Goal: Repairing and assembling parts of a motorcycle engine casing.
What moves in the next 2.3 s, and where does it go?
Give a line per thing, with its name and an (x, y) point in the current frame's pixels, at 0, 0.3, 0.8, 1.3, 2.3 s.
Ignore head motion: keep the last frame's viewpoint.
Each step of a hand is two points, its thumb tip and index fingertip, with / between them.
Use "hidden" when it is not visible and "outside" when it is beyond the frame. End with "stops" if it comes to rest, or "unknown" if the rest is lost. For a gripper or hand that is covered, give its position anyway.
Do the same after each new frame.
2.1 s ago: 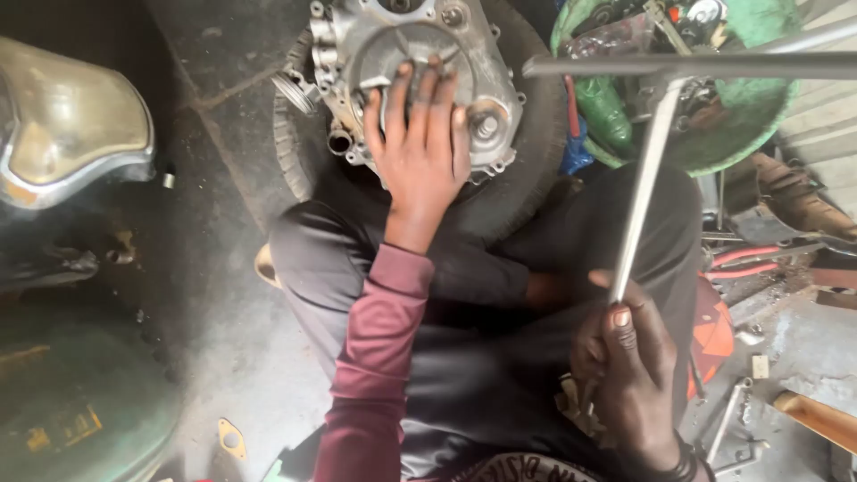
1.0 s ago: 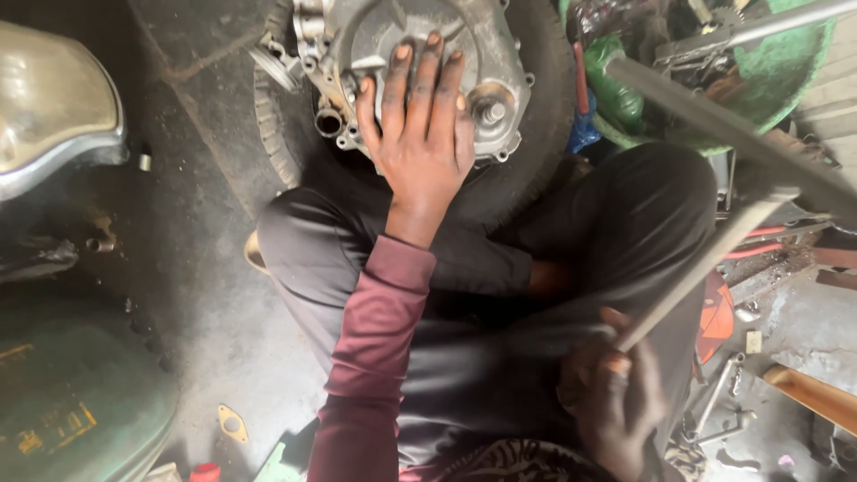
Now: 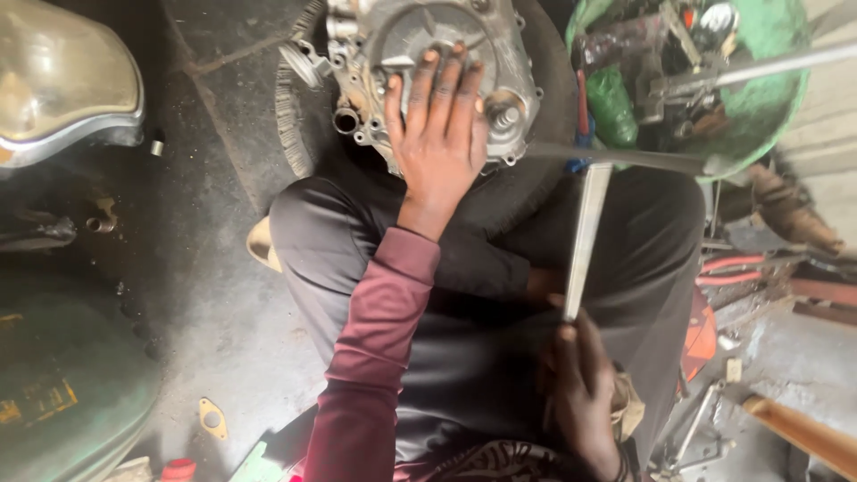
silver T-handle socket wrench: (585, 238) (689, 178) (484, 46) (469, 11) (629, 100)
dirty beige rag: (624, 404) (557, 399) (491, 283) (412, 211) (412, 211)
left hand: (472, 100)/(473, 64) (471, 101)/(465, 63) (479, 117)/(478, 94) (477, 121)/(471, 96) (292, 109)/(275, 94)
right hand: (574, 334)/(566, 302) (628, 308)/(604, 272) (508, 180)/(499, 100) (505, 167)/(497, 90) (596, 327)/(602, 282)

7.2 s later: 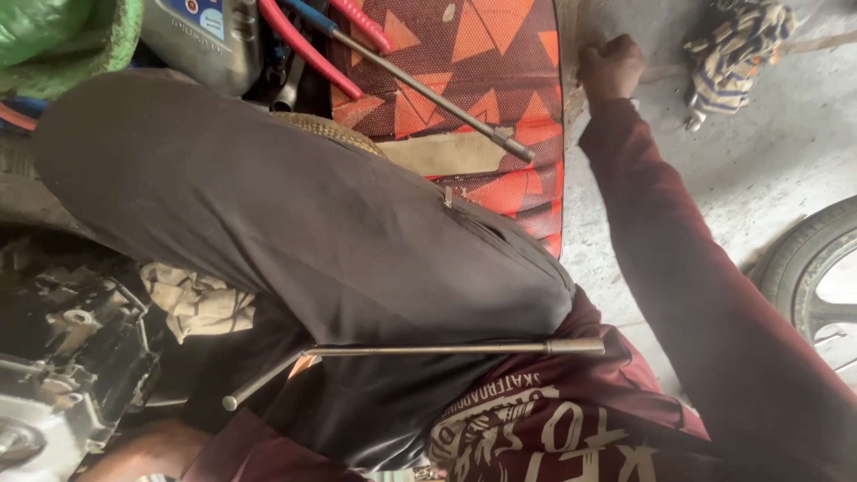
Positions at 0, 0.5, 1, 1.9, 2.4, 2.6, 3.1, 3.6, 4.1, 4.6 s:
handful of steel bolts: hidden (615, 117) (598, 120) (619, 175) (419, 323) (343, 380) outside outside outside outside
right hand: (593, 44)/(609, 44) (646, 108)/(646, 111) (591, 119)/(609, 117) (567, 190)/(567, 187) outside outside outside outside outside outside

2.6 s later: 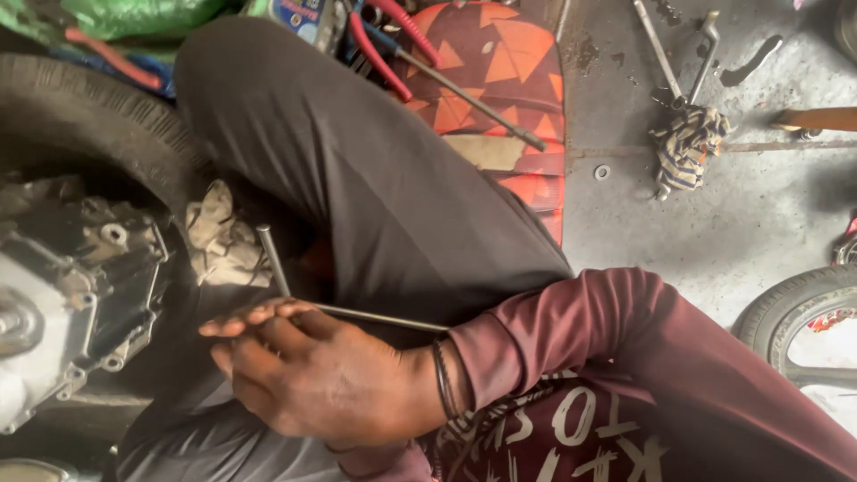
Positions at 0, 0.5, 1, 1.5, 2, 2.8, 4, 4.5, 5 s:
handful of steel bolts: (408, 255) (258, 357) (273, 388) (269, 385) (247, 392) (260, 377) (276, 368) (251, 390) (265, 381)
left hand: (270, 337)/(280, 316) (203, 348)/(213, 329) (224, 375)/(225, 361) (223, 375)/(226, 353) (203, 396)/(188, 354) (214, 382)/(204, 353) (229, 369)/(217, 347) (203, 400)/(187, 367) (217, 387)/(203, 361)
right hand: (246, 370)/(213, 336) (199, 390)/(132, 396) (69, 353)/(18, 371) (86, 360)/(53, 378) (267, 412)/(233, 403) (213, 405)/(202, 398) (124, 415)/(89, 417) (252, 421)/(225, 416) outside

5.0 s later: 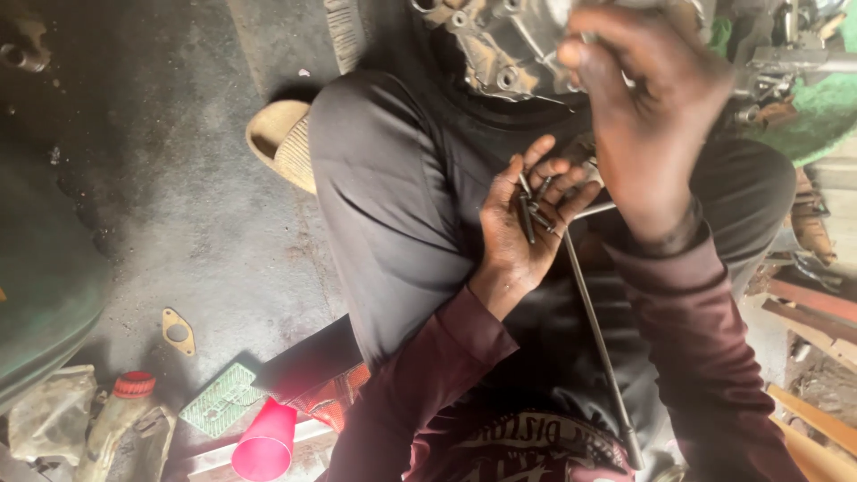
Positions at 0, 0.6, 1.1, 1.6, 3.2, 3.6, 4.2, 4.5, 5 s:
handful of steel bolts: (533, 209) (518, 199) (509, 201) (488, 190) (468, 178) (479, 180) (511, 192) (426, 47) outside
left hand: (511, 156)/(548, 141) (497, 149)/(533, 129) (482, 153)/(517, 130) (442, 143)/(502, 98) (438, 136)/(471, 107) (443, 139)/(485, 104) (472, 137)/(542, 94) outside outside
right hand: (581, 49)/(588, 23) (529, 9)/(538, 17) (569, 51)/(535, 6) (505, 221)/(508, 196) unknown

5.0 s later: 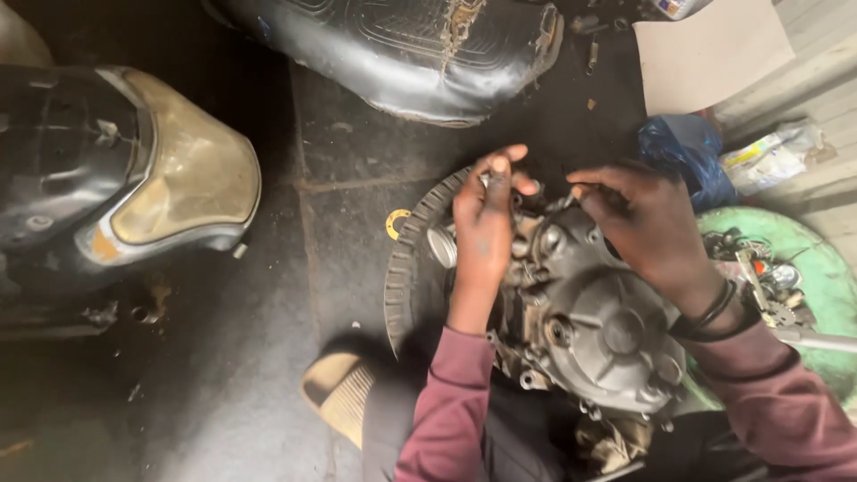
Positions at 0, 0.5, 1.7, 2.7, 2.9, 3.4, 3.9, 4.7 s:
handful of steel bolts: (487, 181) (470, 185) (480, 229) (472, 218) (477, 211) (493, 195) (494, 192) hidden
long steel bolt: hidden hidden (470, 212) (651, 204) (680, 211) (659, 210) (629, 214) (662, 211)
left hand: (501, 160)/(520, 150) (483, 163)/(507, 163) (447, 182)/(481, 172) (454, 177)/(481, 168) (458, 168)/(485, 160) (476, 149)/(502, 147) (479, 146)/(500, 146) outside/(748, 206)
right hand: (584, 194)/(573, 175) (602, 202)/(595, 184) (585, 224)/(578, 218) (667, 215)/(641, 169) (684, 216)/(675, 185) (653, 218)/(670, 196) (641, 253)/(643, 213) (739, 307)/(757, 253)

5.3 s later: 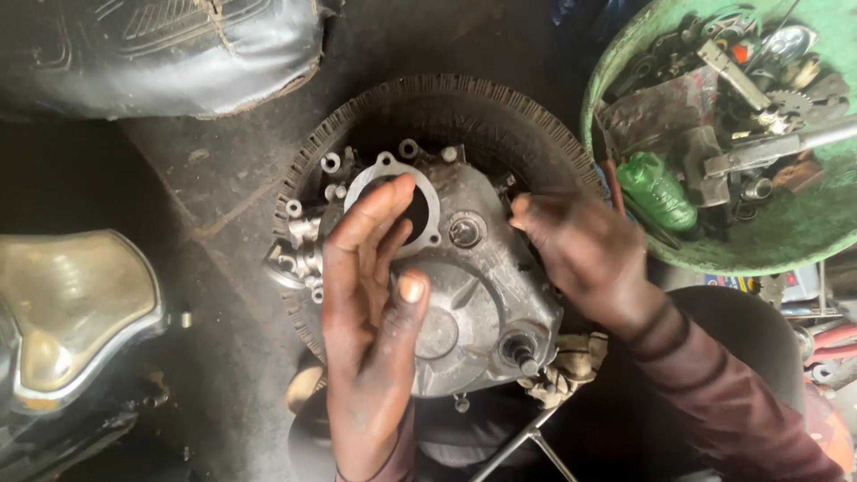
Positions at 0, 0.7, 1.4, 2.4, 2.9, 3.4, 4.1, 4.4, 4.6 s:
blue-handled T socket wrench: hidden hidden (778, 444) (772, 368) outside outside outside outside outside
dirty beige rag: (568, 368) (568, 368) (568, 368) (568, 368) (568, 368) (568, 368) (517, 369) outside (498, 446)
left hand: (422, 270)/(390, 189) (412, 240)/(377, 188) (459, 293)/(455, 258) (480, 260)/(479, 234) (485, 272)/(494, 255) outside (404, 468)/outside outside outside
right hand: (526, 224)/(524, 197) (678, 337)/(674, 318) (832, 419)/(841, 407) (755, 363)/(776, 347) outside outside (556, 395)/(531, 373) outside outside

